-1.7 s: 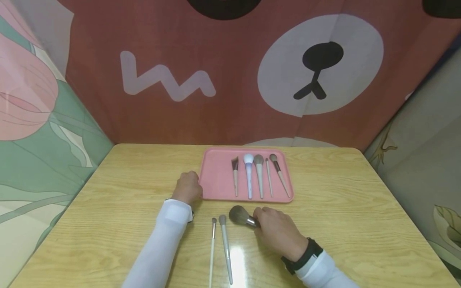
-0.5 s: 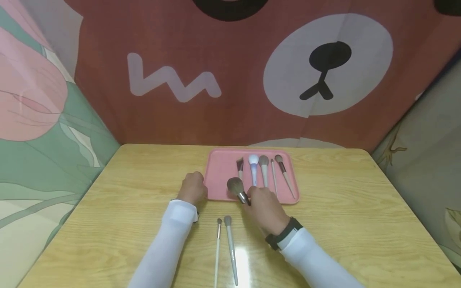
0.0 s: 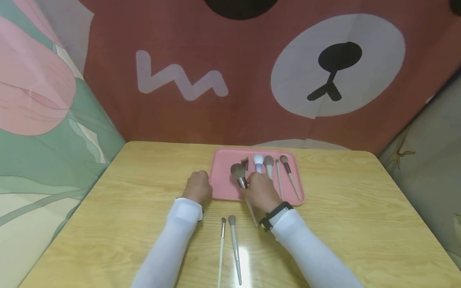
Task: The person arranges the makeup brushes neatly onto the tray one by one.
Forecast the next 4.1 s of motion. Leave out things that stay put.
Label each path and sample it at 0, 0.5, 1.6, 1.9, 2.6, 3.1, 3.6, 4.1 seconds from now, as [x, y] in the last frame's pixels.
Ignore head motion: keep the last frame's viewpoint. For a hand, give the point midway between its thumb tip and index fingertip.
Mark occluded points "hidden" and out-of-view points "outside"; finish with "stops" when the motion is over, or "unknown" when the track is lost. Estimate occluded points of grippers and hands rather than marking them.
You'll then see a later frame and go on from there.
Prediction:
large brown powder brush: [245, 189] [239, 175] [234, 170] stops
right hand: [246, 191] [240, 175] [236, 168] [235, 169] [234, 168] [232, 166] [232, 173] [232, 184]

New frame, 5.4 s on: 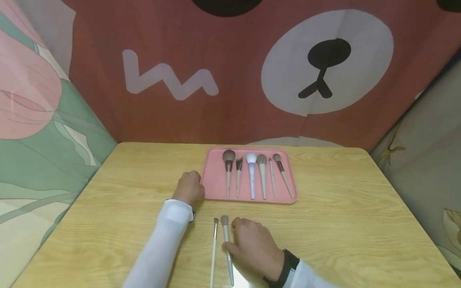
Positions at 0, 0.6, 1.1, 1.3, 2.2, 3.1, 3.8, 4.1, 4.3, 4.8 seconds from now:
medium gray-green makeup brush: [228, 249] [233, 247] [233, 245] [234, 243] [244, 234] [244, 232] [244, 232] [245, 232] [244, 232] [235, 213]
right hand: [230, 240] [237, 241] [237, 243] [238, 242] [243, 233] [244, 231] [244, 232] [244, 233] [244, 234] [233, 212]

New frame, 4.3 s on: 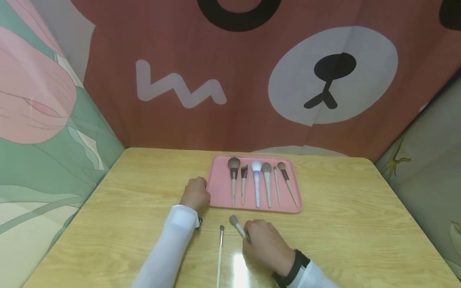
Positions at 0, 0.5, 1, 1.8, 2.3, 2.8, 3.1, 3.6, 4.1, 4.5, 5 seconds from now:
medium gray-green makeup brush: [249, 239] [240, 220] [233, 204] [224, 186] stops
right hand: [250, 241] [239, 219] [232, 200] [228, 181] [225, 179] [224, 179] [223, 179] [223, 180] [223, 180] [223, 179] [221, 190]

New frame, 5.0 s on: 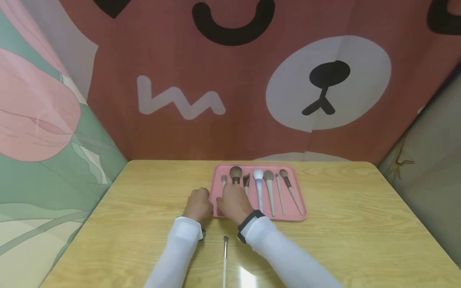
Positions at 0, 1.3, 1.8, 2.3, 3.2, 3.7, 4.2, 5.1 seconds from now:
thin white-handled eyeshadow brush: [225, 270] [225, 270] [224, 269] [226, 269] [232, 262] [233, 262] [236, 252] [231, 220]
right hand: [222, 199] [228, 252] [226, 265] [227, 266] [234, 262] [234, 262] [239, 251] [230, 214]

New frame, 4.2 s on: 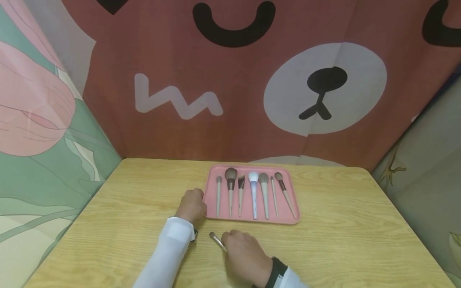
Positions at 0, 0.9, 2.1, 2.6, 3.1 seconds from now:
thin white-handled eyeshadow brush: [229, 254] [224, 222] [210, 196] [208, 195] hidden
right hand: [231, 253] [224, 216] [211, 186] [210, 184] unknown

